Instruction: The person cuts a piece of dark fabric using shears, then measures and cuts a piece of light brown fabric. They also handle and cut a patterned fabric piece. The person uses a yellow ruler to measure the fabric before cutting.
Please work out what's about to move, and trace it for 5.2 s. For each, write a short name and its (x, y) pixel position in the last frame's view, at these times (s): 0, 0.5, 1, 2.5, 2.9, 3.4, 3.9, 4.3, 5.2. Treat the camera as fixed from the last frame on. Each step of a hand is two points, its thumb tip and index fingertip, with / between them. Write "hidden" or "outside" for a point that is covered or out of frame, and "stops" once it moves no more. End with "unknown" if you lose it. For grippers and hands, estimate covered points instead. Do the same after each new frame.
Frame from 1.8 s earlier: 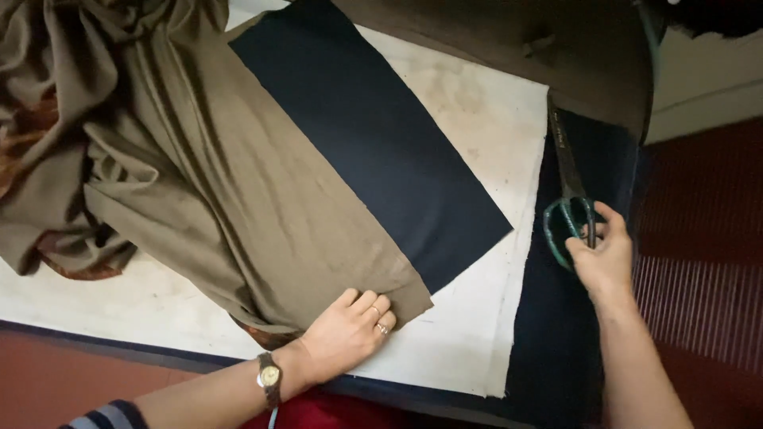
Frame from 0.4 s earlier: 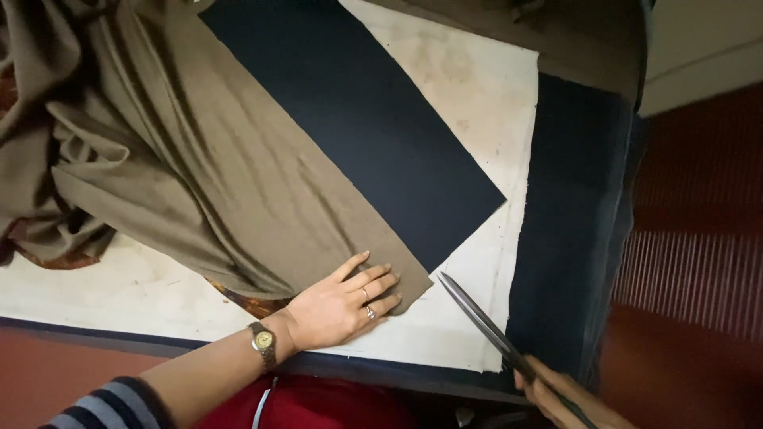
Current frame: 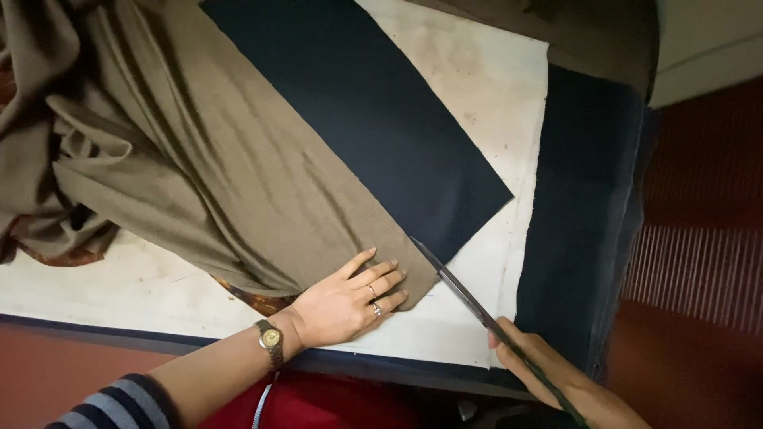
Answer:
green-handled shears: (489, 322) (487, 328) (490, 328) (453, 279) (448, 275) (437, 262) (435, 265) (435, 261) (425, 249)
left hand: (389, 313)/(406, 294) (388, 313)/(403, 296) (388, 313)/(403, 296) (387, 316)/(402, 297) (386, 317)/(402, 299) (391, 319)/(400, 301) (343, 276)/(353, 250) (340, 279)/(357, 251) (337, 279)/(355, 251)
right hand: (495, 341)/(489, 351) (487, 350)/(484, 361) (490, 345)/(497, 364) (450, 294)/(446, 304) (445, 287)/(438, 295) (432, 276)/(445, 288) (427, 274)/(439, 288) (435, 277)/(440, 301) (421, 259)/(427, 277)

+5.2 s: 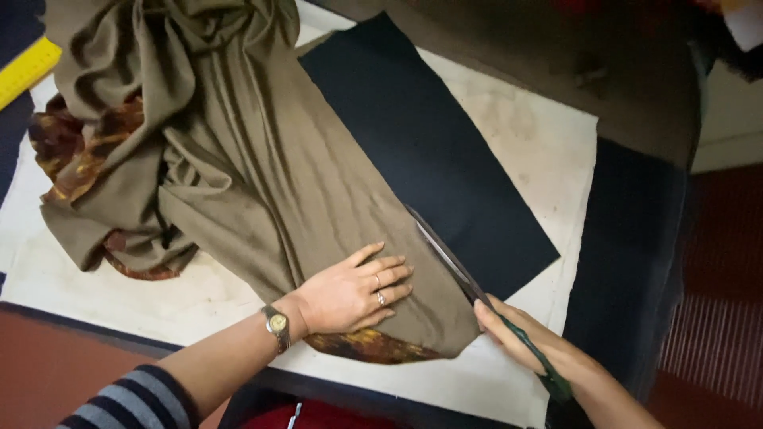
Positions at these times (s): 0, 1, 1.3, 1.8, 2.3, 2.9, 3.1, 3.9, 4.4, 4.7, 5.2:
green-handled shears: (478, 294) (451, 257) (455, 258) (439, 234) (434, 224) (424, 211) (413, 197) (384, 164) (377, 154) (364, 139) (358, 129)
left hand: (394, 315)/(412, 289) (392, 311)/(408, 286) (394, 309)/(406, 285) (319, 176)/(318, 148) (308, 175)/(312, 153) (307, 174)/(311, 154) stops
right hand: (475, 304)/(476, 321) (443, 263)/(452, 289) (445, 268)/(465, 288) (430, 237)/(450, 263) (424, 226)/(447, 253) (410, 213)/(433, 240) (403, 200)/(427, 227) (372, 164)/(391, 201) (366, 153)/(385, 193) (347, 137)/(370, 178) (345, 128)/(363, 168)

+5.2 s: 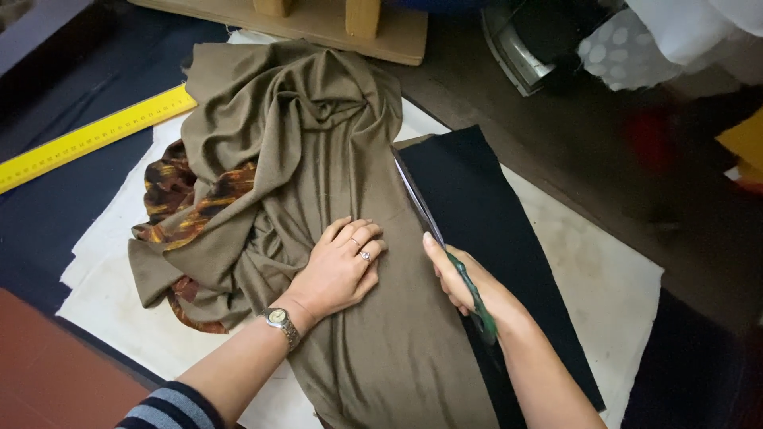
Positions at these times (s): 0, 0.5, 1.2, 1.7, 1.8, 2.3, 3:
green-handled shears: (439, 240) (438, 239) (494, 178) (502, 163) (501, 159) (500, 154) (547, 192)
left hand: (374, 265)/(380, 249) (374, 265)/(381, 248) (375, 175)/(370, 145) (370, 173)/(368, 136) (370, 172)/(367, 137) (369, 174)/(367, 135) (368, 172)/(363, 130)
right hand: (428, 237)/(433, 275) (424, 233)/(432, 269) (481, 199)/(522, 190) (501, 190)/(530, 162) (500, 187)/(531, 160) (500, 180)/(530, 152) (540, 216)/(573, 201)

